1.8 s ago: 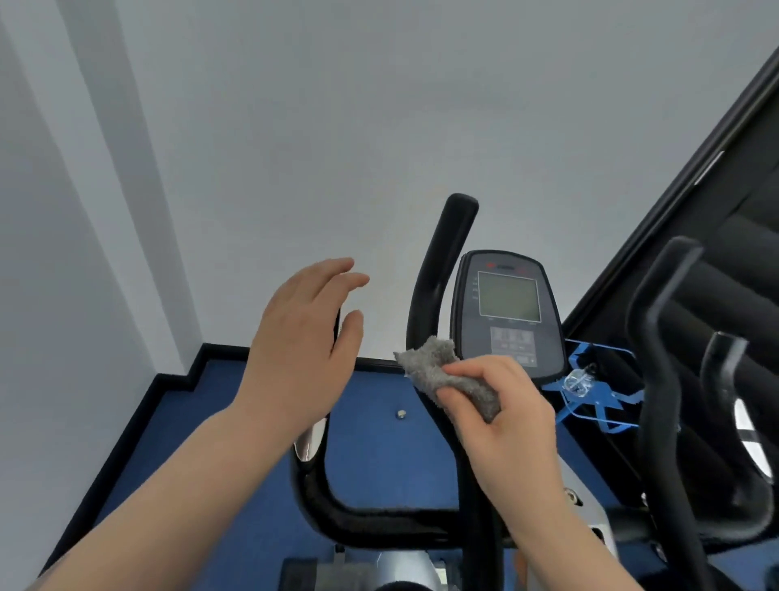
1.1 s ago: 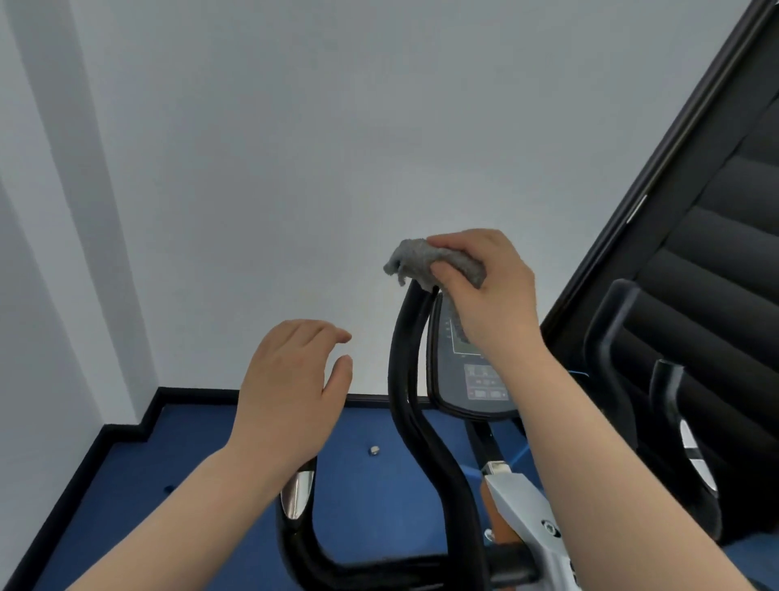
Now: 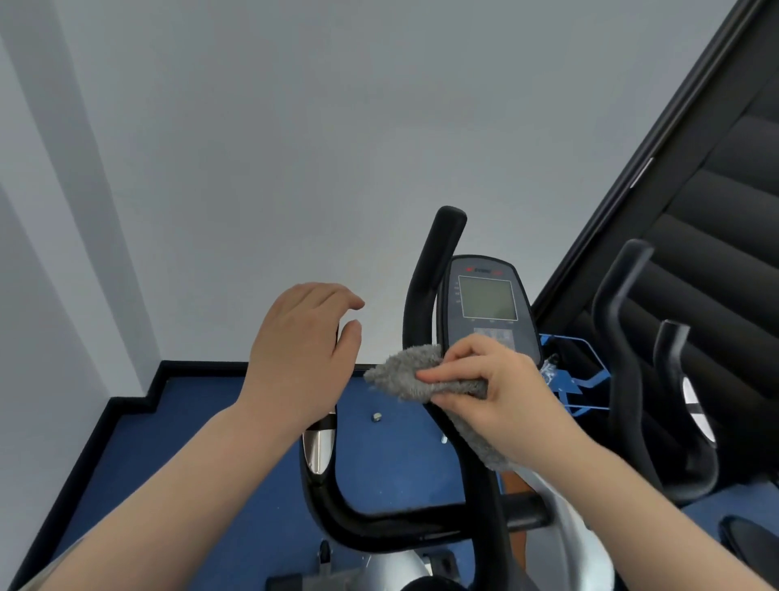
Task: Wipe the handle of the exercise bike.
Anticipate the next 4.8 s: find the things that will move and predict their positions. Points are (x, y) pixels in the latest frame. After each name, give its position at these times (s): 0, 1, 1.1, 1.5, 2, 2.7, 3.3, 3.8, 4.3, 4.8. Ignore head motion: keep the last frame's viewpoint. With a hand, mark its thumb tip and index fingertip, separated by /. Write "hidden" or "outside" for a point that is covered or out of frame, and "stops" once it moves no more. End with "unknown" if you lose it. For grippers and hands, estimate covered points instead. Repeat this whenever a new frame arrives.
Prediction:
gray cleaning rag: (426, 380) (447, 366) (507, 288) (440, 313) (456, 398) (509, 494) (561, 550) (451, 536) (427, 530) (379, 533)
left hand: (346, 320)/(358, 307) (354, 318)/(364, 300) (356, 320)/(363, 301) (364, 324)/(368, 294) (448, 511)/(461, 464) (433, 534)/(430, 490) (417, 535)/(432, 500) (334, 542)/(342, 490) (319, 543)/(331, 492) (296, 473)/(321, 430)
right hand: (431, 397)/(415, 380) (462, 361)/(447, 343) (515, 277)/(519, 251) (439, 306)/(432, 322) (455, 397)/(442, 370) (527, 501)/(524, 519) (542, 507)/(517, 495) (453, 540)/(440, 528) (419, 549)/(392, 511) (364, 538)/(348, 482)

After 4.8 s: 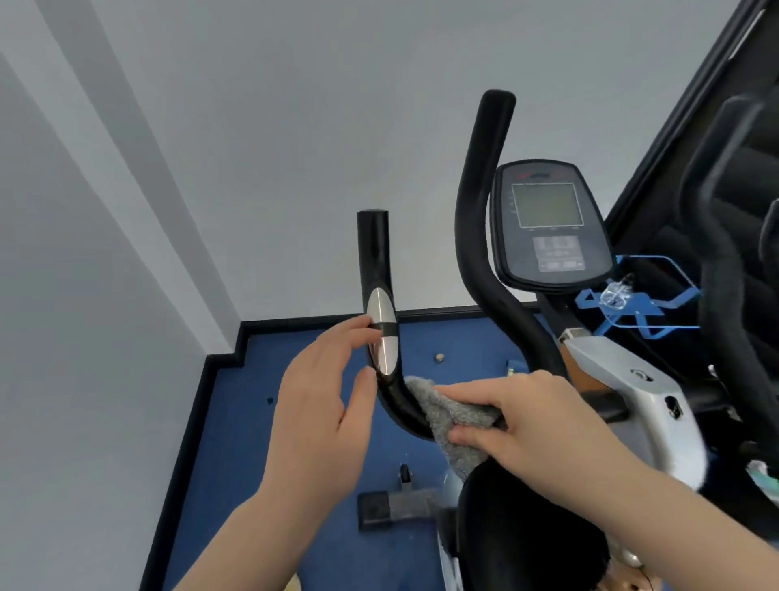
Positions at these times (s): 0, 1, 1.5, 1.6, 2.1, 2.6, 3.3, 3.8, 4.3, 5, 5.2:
gray cleaning rag: (450, 422) (365, 344) (371, 326) (368, 316) (369, 253) (364, 225) (359, 283) (358, 233) (360, 227) (372, 303) (381, 348)
left hand: (367, 371)/(384, 333) (332, 314)/(365, 288) (340, 275)/(361, 235) (343, 271)/(361, 229) (333, 242)/(356, 207) (320, 230)/(337, 215) (337, 243)/(365, 202) (328, 236)/(360, 199) (327, 238)/(357, 198) (357, 283)/(378, 225) (367, 302)/(390, 249)
right hand: (437, 426)/(416, 380) (364, 325)/(386, 301) (360, 315)/(395, 268) (357, 298)/(388, 259) (365, 238)/(373, 215) (350, 221)/(346, 191) (357, 264)/(374, 229) (346, 235)/(376, 198) (348, 223)/(378, 199) (353, 294)/(387, 267) (349, 331)/(393, 309)

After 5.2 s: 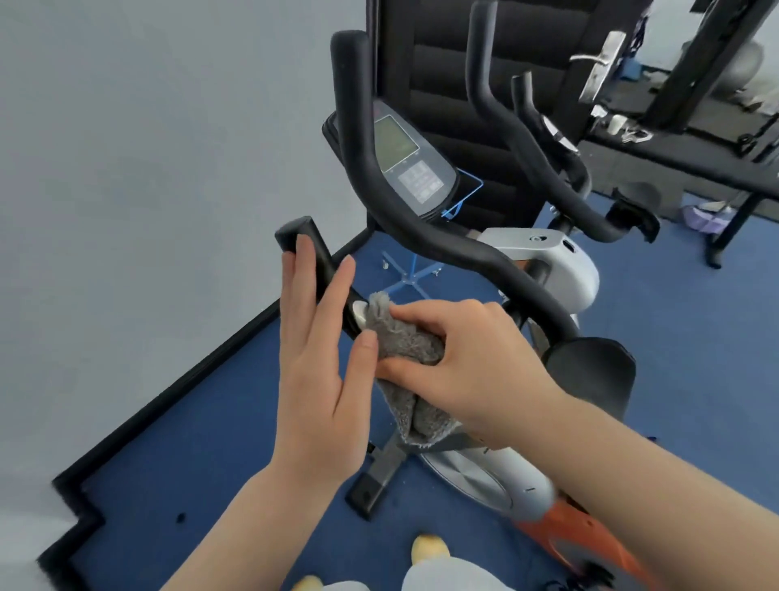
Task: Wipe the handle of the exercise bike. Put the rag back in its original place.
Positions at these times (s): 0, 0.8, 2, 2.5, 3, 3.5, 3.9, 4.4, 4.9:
gray cleaning rag: (407, 353) (496, 342) (496, 529) outside hidden hidden outside outside outside
left hand: (364, 322)/(348, 255) (413, 342)/(390, 288) (376, 570)/(390, 501) outside outside unknown
right hand: (370, 363)/(378, 312) (509, 364)/(465, 336) (490, 546)/(478, 501) outside unknown

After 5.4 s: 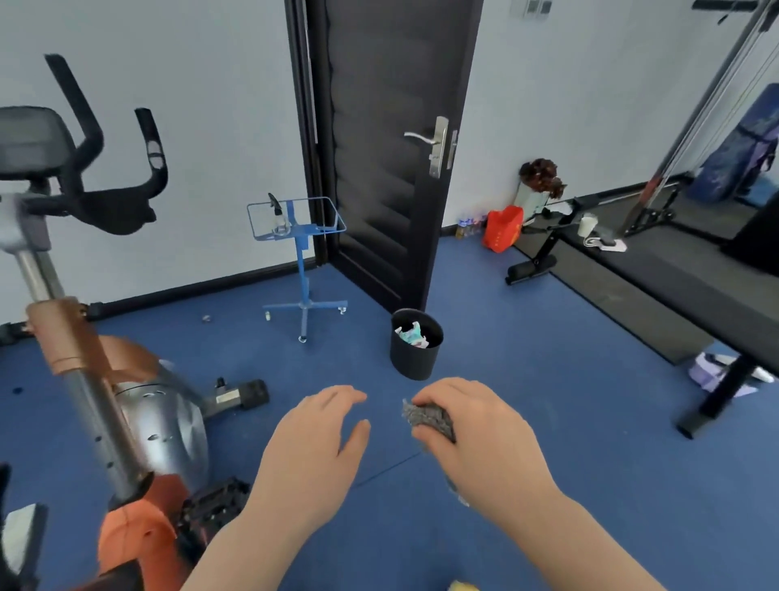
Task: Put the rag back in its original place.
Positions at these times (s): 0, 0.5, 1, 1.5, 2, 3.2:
gray cleaning rag: (430, 420) (446, 270) (373, 204) (350, 174) (332, 153) (301, 218)
left hand: (365, 416)/(368, 389) (367, 297)/(359, 283) (311, 219)/(306, 211) (306, 181)/(304, 178) (297, 154)/(293, 153) (273, 201)/(275, 202)
right hand: (413, 423)/(412, 405) (436, 276)/(433, 266) (365, 207)/(362, 202) (343, 173)/(340, 169) (329, 153)/(324, 148) (300, 218)/(301, 216)

